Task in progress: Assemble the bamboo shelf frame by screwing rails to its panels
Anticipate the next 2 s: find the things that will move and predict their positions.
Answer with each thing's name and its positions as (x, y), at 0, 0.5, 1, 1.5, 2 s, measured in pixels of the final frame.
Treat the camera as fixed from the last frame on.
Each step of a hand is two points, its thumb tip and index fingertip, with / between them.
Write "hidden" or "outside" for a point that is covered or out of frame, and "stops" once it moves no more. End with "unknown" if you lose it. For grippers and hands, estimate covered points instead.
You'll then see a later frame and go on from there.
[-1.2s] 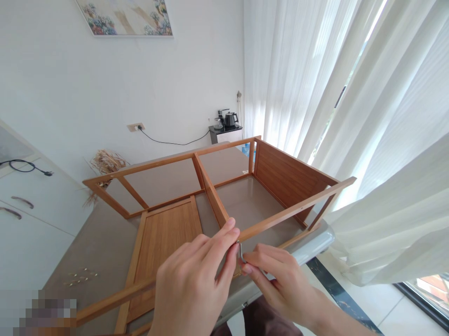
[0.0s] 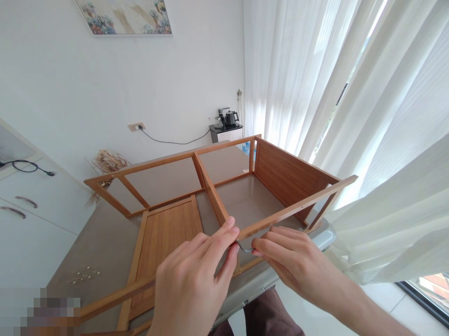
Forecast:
right hand: (258, 253)/(261, 262) (259, 251)/(257, 257) (257, 255)/(249, 256) (250, 260)/(241, 263) (247, 260)/(246, 271)

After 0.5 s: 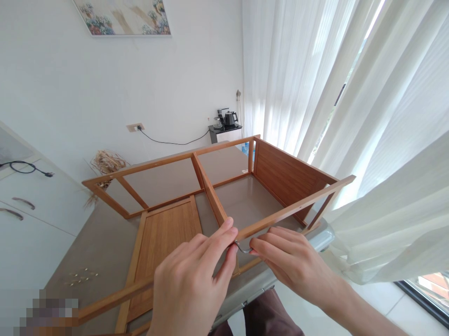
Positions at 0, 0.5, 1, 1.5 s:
right hand: (258, 251)/(256, 257) (256, 255)/(248, 257) (249, 261)/(240, 263) (246, 261)/(245, 272)

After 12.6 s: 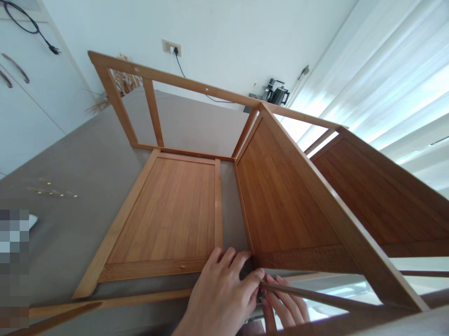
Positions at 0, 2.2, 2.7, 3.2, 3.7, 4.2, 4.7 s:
metal hex key: hidden hidden hidden hidden (266, 294) (272, 306) (271, 306)

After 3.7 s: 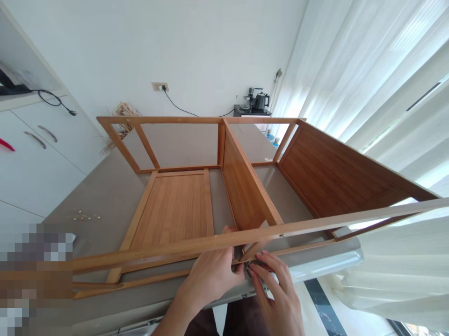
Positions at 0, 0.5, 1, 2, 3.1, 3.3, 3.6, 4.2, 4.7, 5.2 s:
right hand: (257, 273)/(251, 268) (271, 286)/(259, 278) (270, 280)/(258, 280) (265, 280)/(255, 278) (263, 278)/(256, 275) (262, 279)/(256, 276) (263, 281)/(255, 273) (257, 284)/(249, 271) (258, 286)/(250, 276) (268, 288)/(253, 277)

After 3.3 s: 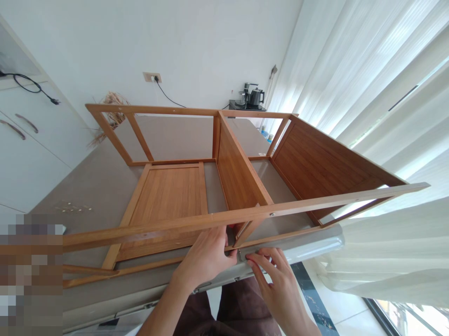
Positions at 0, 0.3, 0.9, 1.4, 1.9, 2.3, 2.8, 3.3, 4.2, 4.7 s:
right hand: (254, 262)/(249, 259) (255, 263)/(247, 257) (249, 266)/(242, 255) (250, 268)/(243, 260) (259, 270)/(246, 260) (261, 270)/(245, 259) (261, 270)/(245, 260) (260, 270)/(245, 260) (257, 269)/(244, 260) (250, 266)/(242, 260)

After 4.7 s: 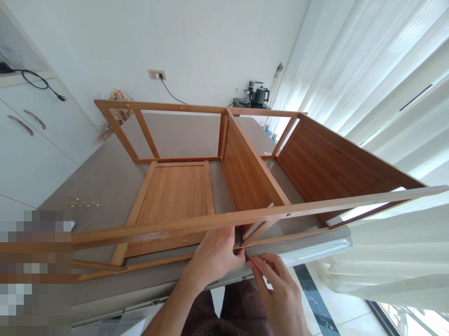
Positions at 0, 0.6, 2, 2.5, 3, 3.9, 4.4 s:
metal hex key: (248, 256) (247, 256) hidden hidden (247, 257) (261, 262) (258, 260)

